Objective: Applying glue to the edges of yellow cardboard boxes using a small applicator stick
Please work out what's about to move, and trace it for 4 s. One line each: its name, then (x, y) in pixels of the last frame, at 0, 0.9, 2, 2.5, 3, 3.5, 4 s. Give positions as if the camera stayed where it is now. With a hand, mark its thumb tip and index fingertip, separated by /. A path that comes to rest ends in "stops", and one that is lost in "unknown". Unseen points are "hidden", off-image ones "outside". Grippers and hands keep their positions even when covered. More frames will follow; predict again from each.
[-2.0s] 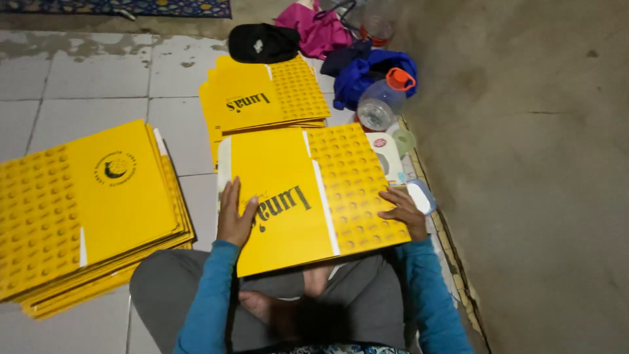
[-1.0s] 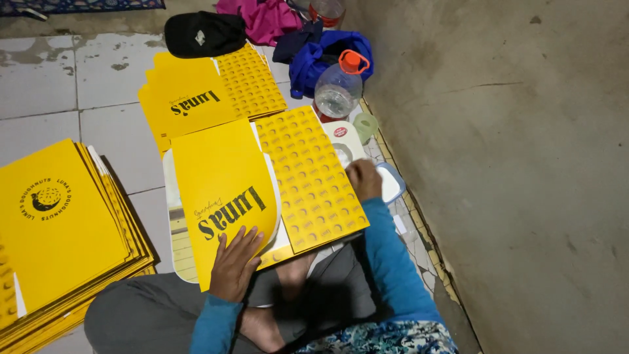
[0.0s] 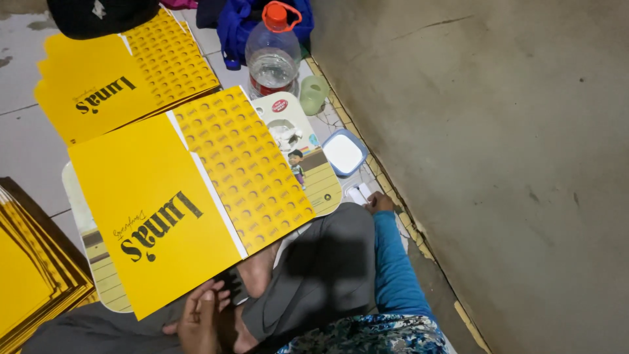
small glue applicator stick: (364, 196) (356, 152) (351, 160) (359, 158) (356, 137) (246, 195) (214, 176)
left hand: (208, 292)/(212, 284) (215, 280)/(223, 269) (217, 283)/(220, 271) (221, 284)/(228, 266) (257, 255)/(255, 247) (226, 266)/(222, 251) (241, 262)/(238, 250)
right hand: (365, 204)/(368, 201) (361, 151)/(358, 147) (361, 155)/(358, 155) (368, 153)/(365, 156) (371, 145)/(363, 143) (268, 182)/(263, 183) (227, 157)/(227, 162)

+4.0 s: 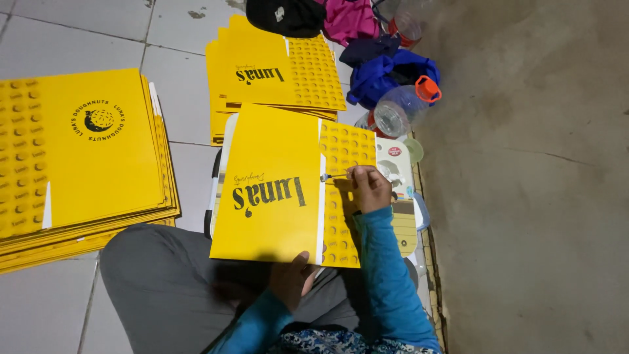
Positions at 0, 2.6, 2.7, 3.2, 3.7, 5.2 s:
small glue applicator stick: (337, 176) (337, 163) (337, 157) (334, 179) (335, 161) (328, 231)
right hand: (359, 167)/(352, 171) (348, 156)/(343, 157) (347, 149)/(342, 150) (347, 172)/(341, 173) (343, 154)/(339, 154) (340, 234)/(330, 233)

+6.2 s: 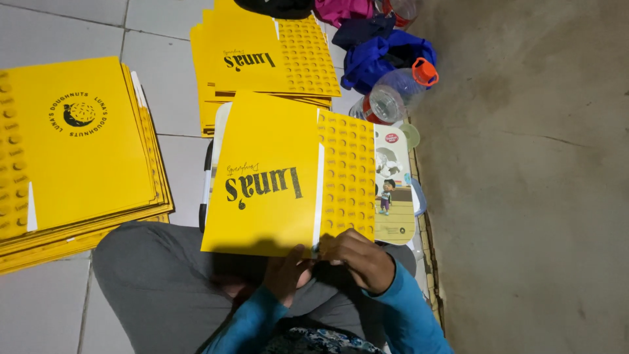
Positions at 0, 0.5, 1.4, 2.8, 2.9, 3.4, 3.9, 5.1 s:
small glue applicator stick: (325, 256) (330, 209) (333, 215) (334, 206) (337, 196) (329, 237) (334, 183) (329, 203)
left hand: (303, 247)/(306, 247) (303, 246)/(301, 234) (292, 252)/(311, 250) (314, 253)/(312, 241) (305, 254)/(312, 241) (308, 251)/(313, 236) (304, 259)/(307, 244) (298, 245)/(306, 239)
right hand: (339, 260)/(330, 261) (341, 220)/(334, 221) (357, 225)/(338, 219) (349, 208)/(338, 210) (351, 198)/(340, 197) (345, 237)/(336, 235) (345, 182)/(339, 180) (338, 196)/(331, 197)

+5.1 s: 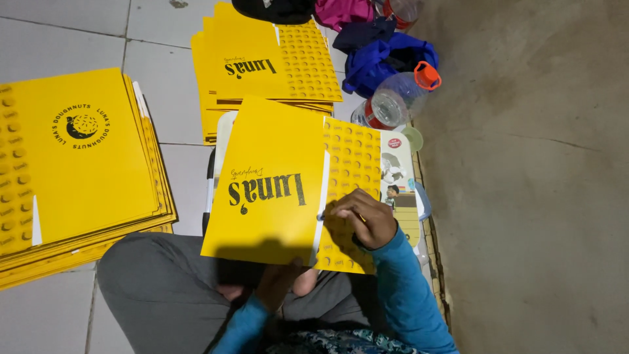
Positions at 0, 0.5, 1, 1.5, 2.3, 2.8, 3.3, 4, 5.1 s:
small glue applicator stick: (332, 216) (333, 161) (332, 172) (335, 151) (329, 268) (343, 293) (457, 216) (409, 214) (408, 218)
left hand: (302, 257)/(309, 250) (297, 258)/(306, 253) (296, 257)/(306, 251) (295, 257)/(302, 251) (300, 259)/(309, 263) (305, 263)/(310, 248) (277, 267)/(276, 235) (272, 258)/(273, 234) (277, 254)/(280, 262)
right hand: (342, 209)/(334, 210) (344, 150)/(340, 153) (341, 162)/(339, 163) (342, 144)/(338, 145) (348, 273)/(337, 269) (373, 301)/(360, 299) (472, 222)/(466, 221) (415, 212)/(412, 210) (418, 218)/(416, 217)

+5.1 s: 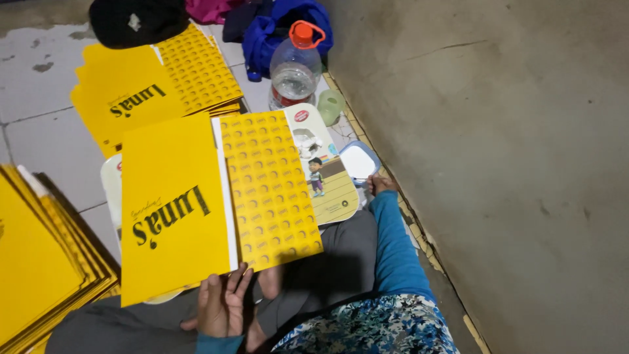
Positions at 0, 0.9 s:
yellow Luna's cardboard box: (218, 202) (208, 211)
small glue applicator stick: (364, 179) (258, 278)
left hand: (213, 276)/(221, 282) (232, 260)/(239, 254)
right hand: (373, 176)/(371, 176) (280, 295)/(276, 285)

